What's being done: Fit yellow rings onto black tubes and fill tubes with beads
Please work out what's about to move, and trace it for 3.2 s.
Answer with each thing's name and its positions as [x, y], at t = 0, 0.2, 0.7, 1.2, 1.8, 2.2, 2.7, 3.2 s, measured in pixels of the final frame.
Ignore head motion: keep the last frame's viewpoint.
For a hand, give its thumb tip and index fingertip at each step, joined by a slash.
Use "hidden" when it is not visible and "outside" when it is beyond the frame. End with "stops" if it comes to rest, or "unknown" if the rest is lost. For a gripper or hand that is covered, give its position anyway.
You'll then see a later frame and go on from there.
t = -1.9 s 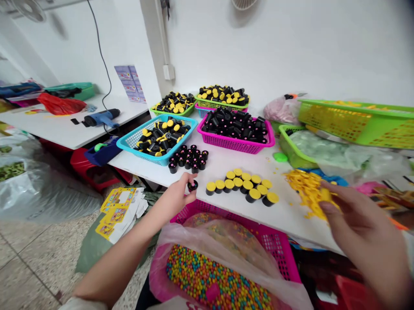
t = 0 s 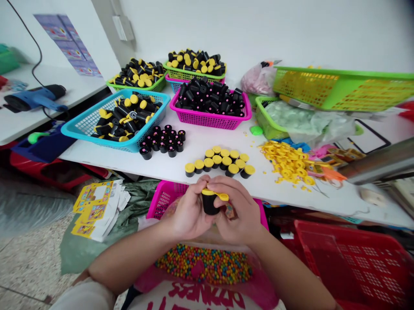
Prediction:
black tube: [210, 205] [210, 206] [202, 206] [186, 179] [202, 162] stops
yellow ring with flip cap: [210, 192] [211, 192] [211, 207] [183, 172] [202, 156] stops
black tube: hidden hidden hidden hidden hidden [170, 150] [181, 166] [208, 190]
yellow ring with flip cap: hidden hidden hidden hidden hidden [289, 166] [266, 169] [216, 182]
left hand: [211, 181]/[208, 182] [205, 181]/[207, 185] [213, 227]/[213, 198] [187, 181]/[177, 160] [207, 164]/[198, 141] [177, 153]/[168, 146] [186, 168]/[180, 164] [220, 196]/[218, 186]
right hand: [217, 206]/[209, 189] [216, 210]/[211, 189] [214, 211]/[201, 188] [261, 176]/[260, 165] [286, 166]/[287, 158] [286, 166]/[295, 164] [274, 173]/[272, 171] [232, 191]/[224, 186]

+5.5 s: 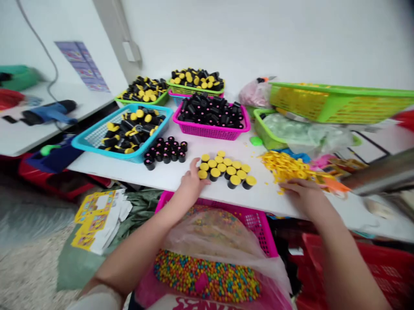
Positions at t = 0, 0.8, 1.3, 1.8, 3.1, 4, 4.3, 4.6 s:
black tube: hidden [172, 152] [190, 183] [206, 198] [209, 208] [209, 203] [210, 202] [208, 208]
yellow ring with flip cap: hidden [294, 178] [256, 194] [217, 199] [215, 206] [218, 205] [212, 202] [217, 209]
left hand: [206, 181]/[196, 161] [182, 161]/[178, 158] [196, 188]/[188, 178] [223, 216]/[211, 187] [209, 200]/[211, 190] [212, 209]/[211, 197] [199, 202]/[205, 193] [217, 222]/[215, 202]
right hand: [284, 188]/[279, 186] [290, 179]/[295, 177] [259, 192]/[259, 183] [220, 194]/[213, 189] [216, 201]/[218, 200] [217, 205]/[216, 195] [232, 226]/[215, 192] [218, 212]/[215, 188]

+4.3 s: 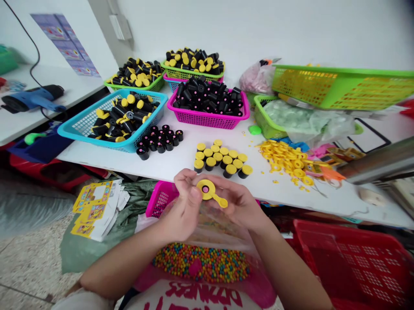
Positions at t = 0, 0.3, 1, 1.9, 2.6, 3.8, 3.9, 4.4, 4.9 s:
black tube: [205, 189] [203, 196] [193, 178] [196, 171] stops
yellow ring with flip cap: [206, 189] [212, 196] [195, 172] [199, 164] stops
black tube: hidden hidden hidden [153, 137] [206, 164] [205, 196] [207, 197] [209, 200] hidden
yellow ring with flip cap: hidden hidden hidden [307, 170] [245, 169] [205, 187] [207, 187] [209, 191] [215, 195]
left hand: [194, 189]/[200, 180] [212, 210]/[210, 190] [197, 179]/[195, 169] [173, 144]/[164, 136] [209, 175]/[211, 138] [203, 171]/[199, 164] [206, 170]/[203, 165] [202, 175]/[204, 161] [205, 202]/[219, 204]
right hand: [227, 214]/[211, 180] [214, 200]/[211, 175] [245, 186]/[240, 171] [297, 169]/[300, 164] [257, 175]/[258, 177] [208, 201]/[206, 180] [210, 199]/[206, 181] [212, 204]/[208, 187] [208, 203]/[204, 195]

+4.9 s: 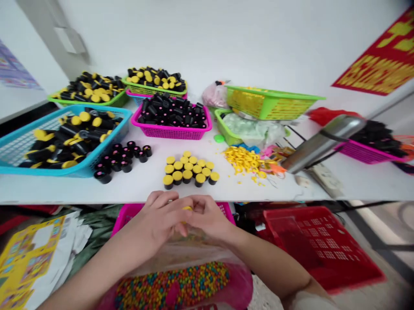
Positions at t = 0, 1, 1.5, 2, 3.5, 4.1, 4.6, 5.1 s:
yellow ring with flip cap: [188, 208] [158, 178] stops
black tube: hidden [96, 179] [118, 188] [176, 205] [170, 220] [154, 199] [157, 189] [157, 189]
yellow ring with flip cap: hidden hidden [232, 173] [181, 201] [177, 220] [153, 192] [155, 182] [155, 183]
left hand: [177, 219]/[190, 217] [118, 180]/[102, 171] [134, 189]/[110, 168] [193, 216]/[188, 200] [180, 230]/[183, 209] [161, 200]/[149, 179] [157, 181]/[147, 165] [109, 173]/[101, 163]

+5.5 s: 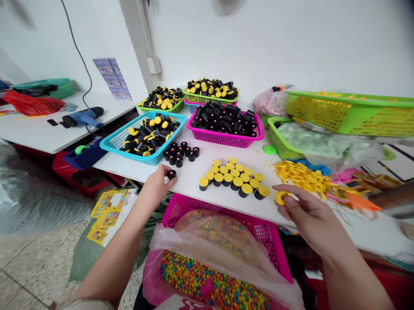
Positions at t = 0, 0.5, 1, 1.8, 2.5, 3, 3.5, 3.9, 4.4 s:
black tube: [171, 174] [228, 207] [222, 215] [234, 232] [210, 198] [203, 186] [206, 184] stops
yellow ring with flip cap: [281, 198] [239, 203] [229, 203] [230, 216] [240, 219] [205, 180] stops
black tube: hidden hidden hidden hidden hidden hidden [167, 156] [196, 176] [218, 199]
yellow ring with flip cap: hidden hidden hidden hidden hidden hidden [290, 171] [256, 188] [226, 199]
left hand: [176, 178]/[173, 170] [233, 215]/[243, 203] [219, 198]/[214, 195] [224, 210]/[229, 200] [220, 225]/[229, 230] [203, 186]/[192, 168] [180, 163]/[176, 158] [198, 179]/[194, 173] [224, 210]/[223, 183]
right hand: [281, 194]/[273, 188] [235, 201]/[232, 195] [233, 222]/[226, 204] [235, 237]/[230, 213] [227, 234]/[216, 205] [284, 177]/[290, 180] [297, 175]/[298, 173] [263, 190]/[256, 181] [235, 199]/[230, 199]

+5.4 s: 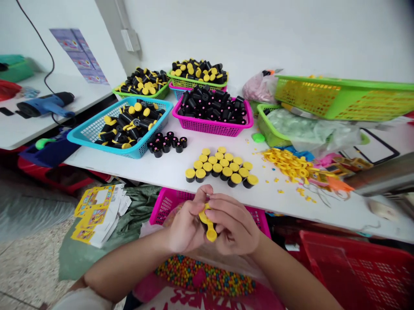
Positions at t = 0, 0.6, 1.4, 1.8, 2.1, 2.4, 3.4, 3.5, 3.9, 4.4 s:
black tube: [206, 224] [195, 197] [187, 178] stops
yellow ring with flip cap: [206, 214] [209, 219] [186, 172] stops
black tube: hidden hidden hidden [155, 152] [162, 159] [213, 200] [211, 207] [214, 210] [218, 218] [215, 212]
yellow ring with flip cap: hidden hidden hidden [292, 151] [269, 168] [227, 200] [212, 192] [213, 197] [216, 205] [215, 199]
left hand: [204, 202]/[208, 195] [202, 221]/[219, 206] [185, 175]/[177, 159] [159, 156]/[156, 149] [167, 163]/[164, 155] [218, 209]/[227, 178] [206, 181]/[208, 176] [207, 180]/[211, 175] [213, 190]/[216, 177] [211, 189]/[210, 182]
right hand: [219, 221]/[207, 210] [205, 223]/[197, 209] [281, 155]/[280, 155] [297, 149]/[294, 145] [272, 164]/[265, 157] [229, 195]/[225, 184] [220, 208]/[211, 189] [220, 213]/[214, 193] [220, 222]/[219, 201] [214, 215]/[215, 195]

